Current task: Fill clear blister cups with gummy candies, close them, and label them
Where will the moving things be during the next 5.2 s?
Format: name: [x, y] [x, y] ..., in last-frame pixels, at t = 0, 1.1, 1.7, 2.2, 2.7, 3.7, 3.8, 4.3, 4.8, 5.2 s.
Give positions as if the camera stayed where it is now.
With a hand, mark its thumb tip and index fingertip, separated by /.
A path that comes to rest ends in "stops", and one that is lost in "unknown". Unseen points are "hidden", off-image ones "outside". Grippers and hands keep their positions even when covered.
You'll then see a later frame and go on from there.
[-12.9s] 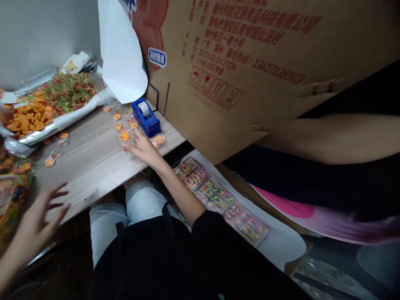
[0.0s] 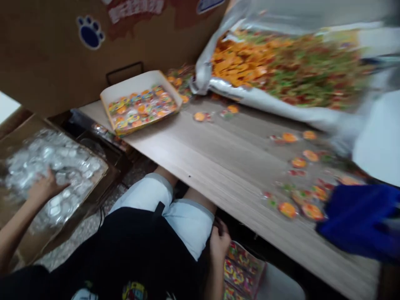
stack of clear blister cups: hidden [85, 173] [77, 174] [163, 173] [242, 151] [231, 125] [231, 124] [226, 116] [232, 127] [231, 127]
clear blister cup: hidden hidden hidden hidden hidden hidden hidden [278, 136] [282, 145] [282, 145]
right hand: [213, 225]/[212, 217] [214, 229]/[212, 222] [214, 227]/[214, 222] [167, 180]/[178, 159] [252, 141]/[244, 137] [235, 124]/[236, 120] [236, 124]/[237, 119] [262, 130]/[278, 129] [243, 125]/[241, 128] [242, 127]/[241, 129]

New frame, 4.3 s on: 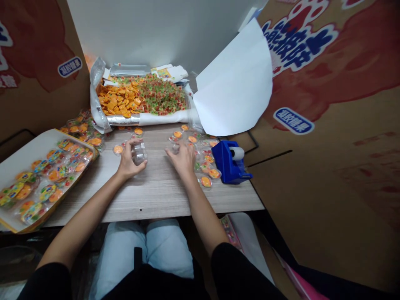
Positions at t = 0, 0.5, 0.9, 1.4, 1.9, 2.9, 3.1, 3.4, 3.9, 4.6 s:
stack of clear blister cups: [138, 152] [146, 161] [145, 161] [145, 161] [143, 157] [146, 156] [145, 156] [141, 154] [131, 168] [131, 181]
clear blister cup: hidden hidden hidden hidden [153, 156] hidden hidden hidden hidden [171, 156]
left hand: [147, 162]/[139, 143] [154, 170]/[148, 151] [153, 170]/[150, 151] [152, 170]/[149, 151] [151, 167]/[146, 149] [156, 167]/[148, 143] [157, 168]/[148, 143] [155, 164]/[143, 140] [128, 165]/[125, 148] [128, 173]/[128, 163]
right hand: [166, 148]/[172, 143] [150, 158]/[152, 157] [151, 159]/[152, 157] [151, 158]/[152, 158] [154, 158]/[153, 155] [155, 148]/[159, 141] [161, 152]/[158, 148] [163, 152]/[158, 151] [149, 158]/[150, 153] [131, 199]/[121, 168]

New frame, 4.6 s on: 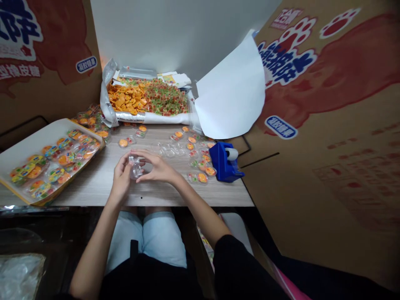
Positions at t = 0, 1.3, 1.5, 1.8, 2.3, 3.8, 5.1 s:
stack of clear blister cups: [136, 167] [125, 165] [124, 166] [124, 167] [123, 168] [116, 169] [107, 166]
left hand: [133, 160]/[133, 152] [124, 159]/[123, 150] [124, 160]/[122, 150] [123, 161]/[120, 151] [122, 163]/[120, 153] [113, 162]/[110, 156] [104, 163]/[98, 159]
right hand: [135, 183]/[127, 155] [127, 178]/[115, 155] [126, 178]/[114, 155] [125, 178]/[113, 155] [126, 181]/[113, 158] [118, 179]/[103, 159] [115, 174]/[104, 155]

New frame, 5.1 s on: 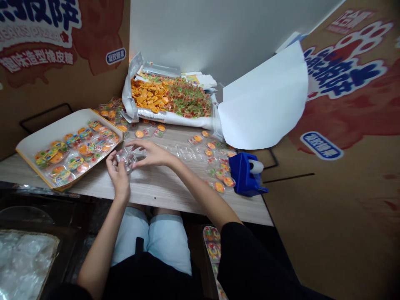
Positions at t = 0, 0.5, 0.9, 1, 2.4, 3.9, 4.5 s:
stack of clear blister cups: [124, 160] [121, 163] [127, 167] [127, 168] [121, 174] stops
clear blister cup: [131, 154] [129, 145] stops
left hand: [123, 156]/[116, 152] [113, 158]/[109, 155] [121, 161]/[117, 156] [121, 163]/[118, 158] [119, 168]/[115, 161] [124, 171]/[117, 164] [124, 170]/[116, 162]
right hand: [131, 168]/[122, 148] [121, 161]/[118, 137] [127, 178]/[113, 155] [126, 180]/[113, 157] [125, 185]/[114, 163] [126, 182]/[116, 163] [127, 186]/[115, 163]

